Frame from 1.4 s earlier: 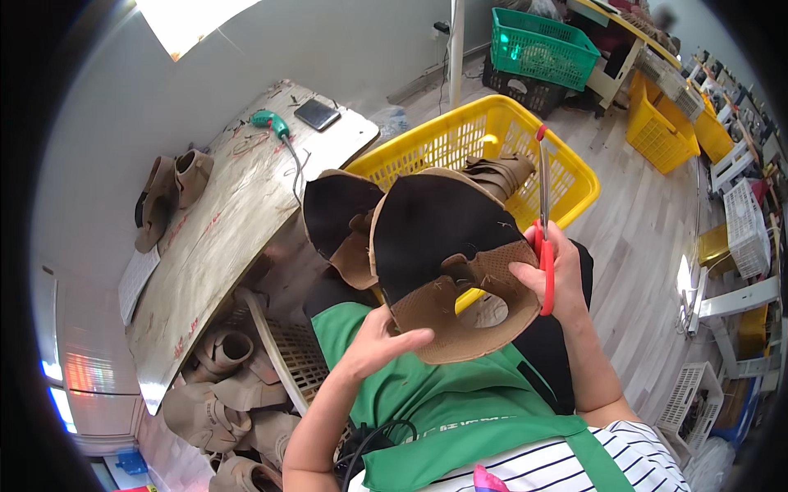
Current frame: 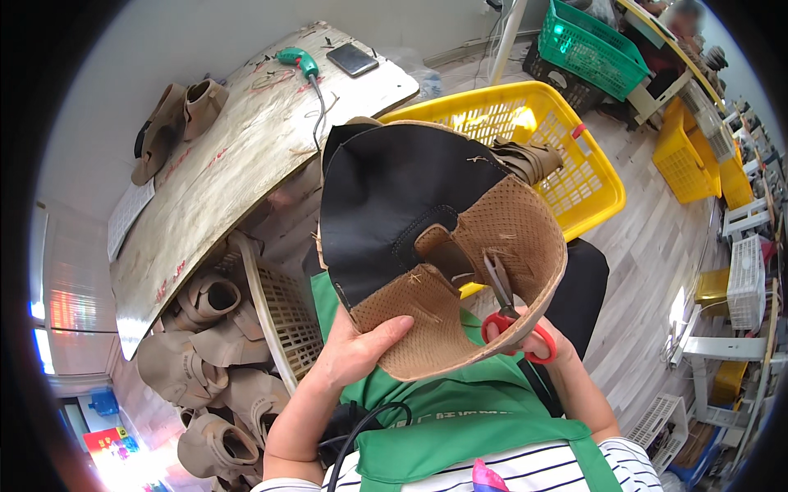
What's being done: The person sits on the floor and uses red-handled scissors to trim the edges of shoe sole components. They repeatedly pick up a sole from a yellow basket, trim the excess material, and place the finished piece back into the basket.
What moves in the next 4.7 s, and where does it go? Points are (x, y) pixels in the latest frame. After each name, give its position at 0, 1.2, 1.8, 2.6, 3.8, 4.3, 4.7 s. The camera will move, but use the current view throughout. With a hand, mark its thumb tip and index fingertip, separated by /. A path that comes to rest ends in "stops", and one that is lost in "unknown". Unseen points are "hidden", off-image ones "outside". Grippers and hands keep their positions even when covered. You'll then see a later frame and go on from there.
red-handled scissors: (507, 310) (519, 331) (515, 319) (488, 315) (493, 315) (490, 320) (554, 264)
tan shoe upper with black lining: (437, 246) (430, 248) (434, 256) (451, 259) (444, 245) (442, 243) (448, 248)
left hand: (411, 322)/(405, 278) (402, 327)/(400, 288) (415, 339)/(413, 299) (427, 331)/(427, 296) (416, 310)/(414, 288) (414, 313)/(410, 292) (394, 299)/(398, 278)
right hand: (499, 348)/(484, 322) (511, 357)/(505, 342) (505, 348)/(502, 337) (478, 327)/(490, 317) (494, 326)/(507, 317) (492, 326)/(500, 321) (532, 276)/(522, 254)

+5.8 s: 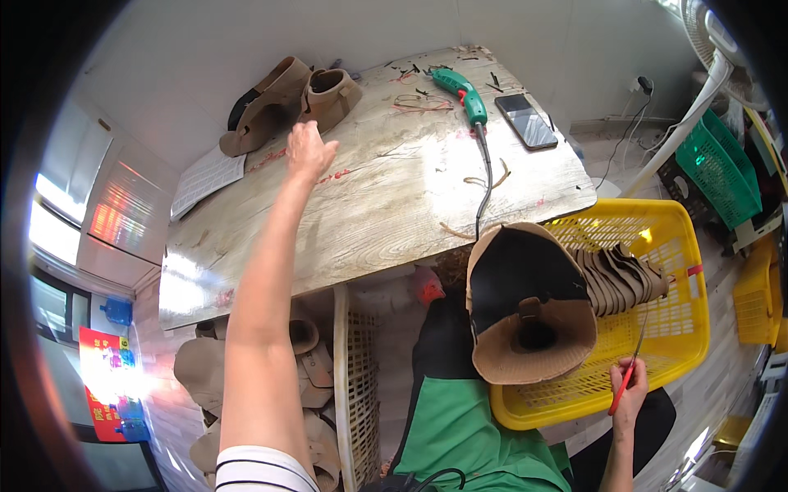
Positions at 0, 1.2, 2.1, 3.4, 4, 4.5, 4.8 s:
red-handled scissors: (632, 363) (591, 446) (648, 467) (666, 478) (599, 479) (602, 479) (600, 488)
tan shoe upper with black lining: (329, 98) (238, 319) (628, 457) (612, 418) (612, 469) (612, 475) (612, 479)
left hand: (333, 144)/(313, 124) (276, 379)/(251, 353) outside/(564, 472) (563, 467)/(572, 432) outside/(567, 477) outside/(569, 482) outside/(569, 486)
right hand: (613, 369)/(623, 365) (575, 444)/(590, 431) (622, 477)/(644, 461) (644, 487)/(646, 478) outside/(581, 488) outside/(586, 484) outside/(583, 488)

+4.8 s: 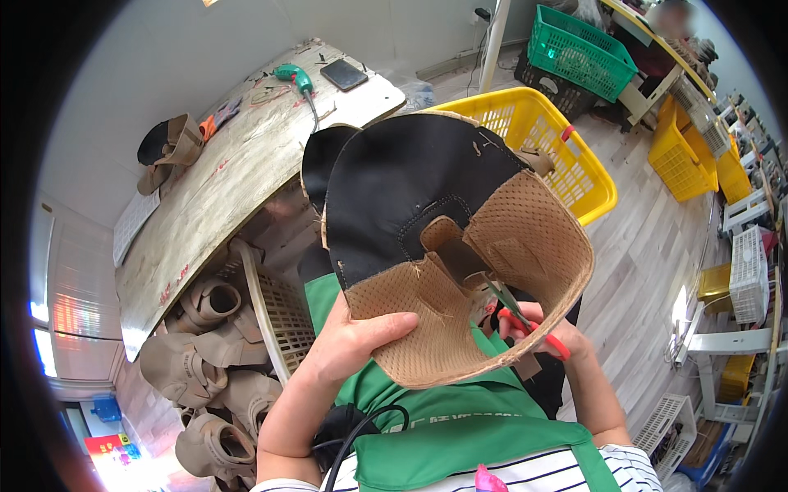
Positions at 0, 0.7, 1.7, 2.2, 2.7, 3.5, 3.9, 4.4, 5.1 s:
red-handled scissors: (521, 320) (497, 303) (505, 314) (500, 316) (506, 304) (561, 324) (526, 236) (414, 172) (489, 192)
tan shoe upper with black lining: (453, 248) (466, 259) (454, 248) (447, 253) (441, 263) (449, 270) (351, 190) (335, 178) (310, 171)
left hand: (415, 319)/(423, 283) (428, 321)/(426, 286) (428, 311)/(425, 279) (420, 309)/(413, 282) (407, 317)/(412, 274) (390, 320)/(402, 289) (331, 251)/(332, 224) (336, 226)/(333, 221) (196, 156)/(172, 146)
right hand: (517, 347)/(504, 329) (493, 316)/(501, 302) (501, 328)/(516, 316) (503, 324)/(517, 324) (498, 319)/(516, 302) (536, 302)/(543, 296) (487, 246)/(498, 223) (414, 177)/(423, 167) (471, 206)/(481, 195)

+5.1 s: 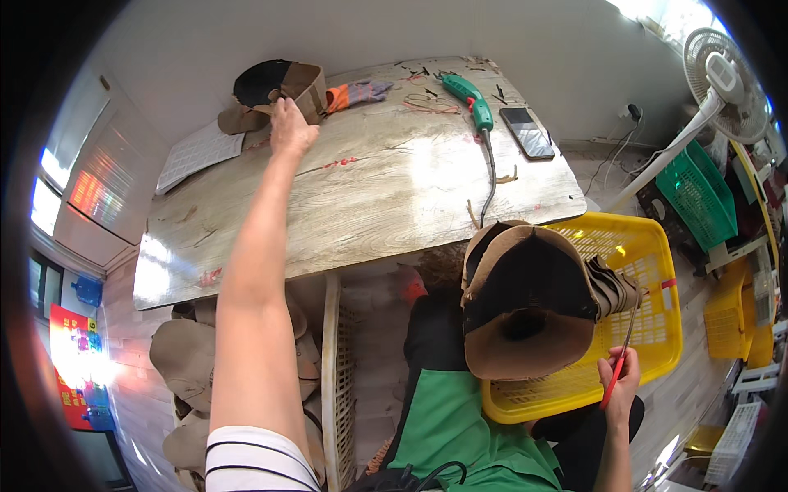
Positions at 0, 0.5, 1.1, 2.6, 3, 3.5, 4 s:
red-handled scissors: (622, 357) (598, 388) (612, 450) (579, 462) (578, 461) (580, 468) (583, 468)
tan shoe upper with black lining: (283, 91) (258, 138) (419, 442) (627, 465) (627, 463) (622, 463) (621, 462)
left hand: (313, 126)/(287, 97) (271, 147)/(259, 145) outside/(391, 482) outside/(558, 448) outside/(558, 446) outside/(555, 453) outside/(556, 453)
right hand: (600, 361)/(612, 354) (584, 398)/(598, 391) (575, 466)/(597, 442) (567, 486)/(569, 484) (568, 485)/(570, 482) (568, 481)/(568, 464) (576, 480)/(570, 472)

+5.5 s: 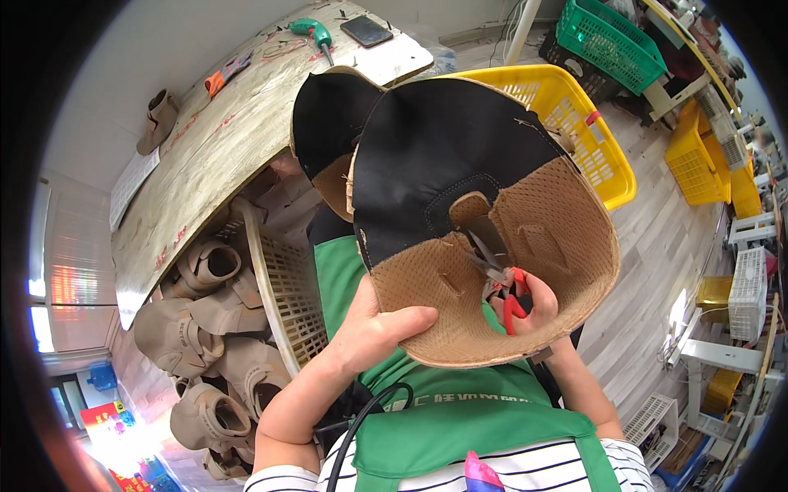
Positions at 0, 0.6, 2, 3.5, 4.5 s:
red-handled scissors: (502, 278) (496, 275) (567, 238) hidden (556, 240)
tan shoe upper with black lining: (480, 221) (481, 225) (308, 141) (323, 125) (323, 125)
tan shoe upper with black lining: (158, 122) (158, 122) (158, 122) (158, 122) (117, 151)
left hand: (436, 314)/(443, 263) (448, 314)/(451, 270) (284, 207)/(281, 184) (168, 138)/(168, 141) (119, 180)/(119, 183)
right hand: (494, 302)/(508, 284) (494, 296)/(503, 267) (537, 249)/(546, 233) (542, 195)/(549, 195) (541, 249)/(553, 242)

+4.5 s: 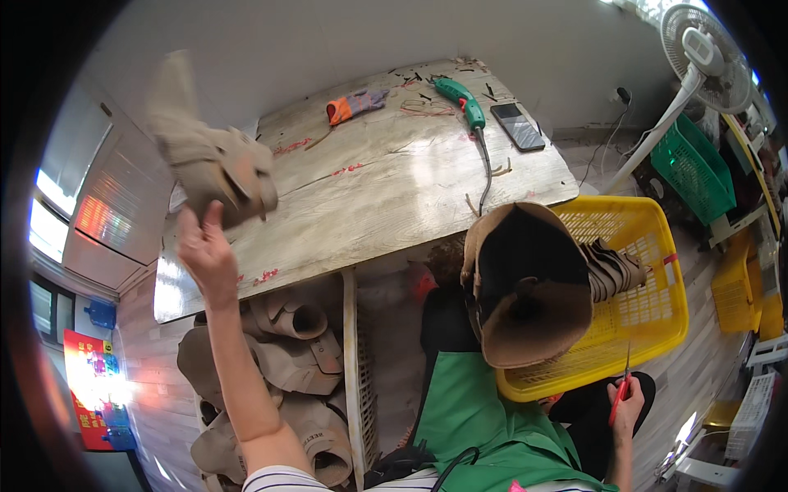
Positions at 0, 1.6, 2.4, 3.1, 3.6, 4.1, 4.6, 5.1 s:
red-handled scissors: (623, 384) (646, 430) (592, 438) (589, 448) (593, 448) (594, 442) (598, 434) (584, 430)
tan shoe upper with black lining: (215, 157) (583, 360) (593, 397) (594, 392) (595, 397) stops
left hand: (213, 201)/(211, 205) (572, 413)/(573, 371) (575, 448)/(576, 408) (571, 446)/(572, 407) (574, 449)/(578, 409) (576, 453)/(573, 407) (570, 456)/(581, 420) (578, 451)/(577, 415)
right hand: (610, 389)/(620, 384) (636, 439)/(629, 437) (584, 446)/(572, 444) (581, 467)/(571, 453) (582, 469)/(580, 456) (580, 465)/(582, 458) (578, 455)/(579, 445) (572, 445)/(581, 436)

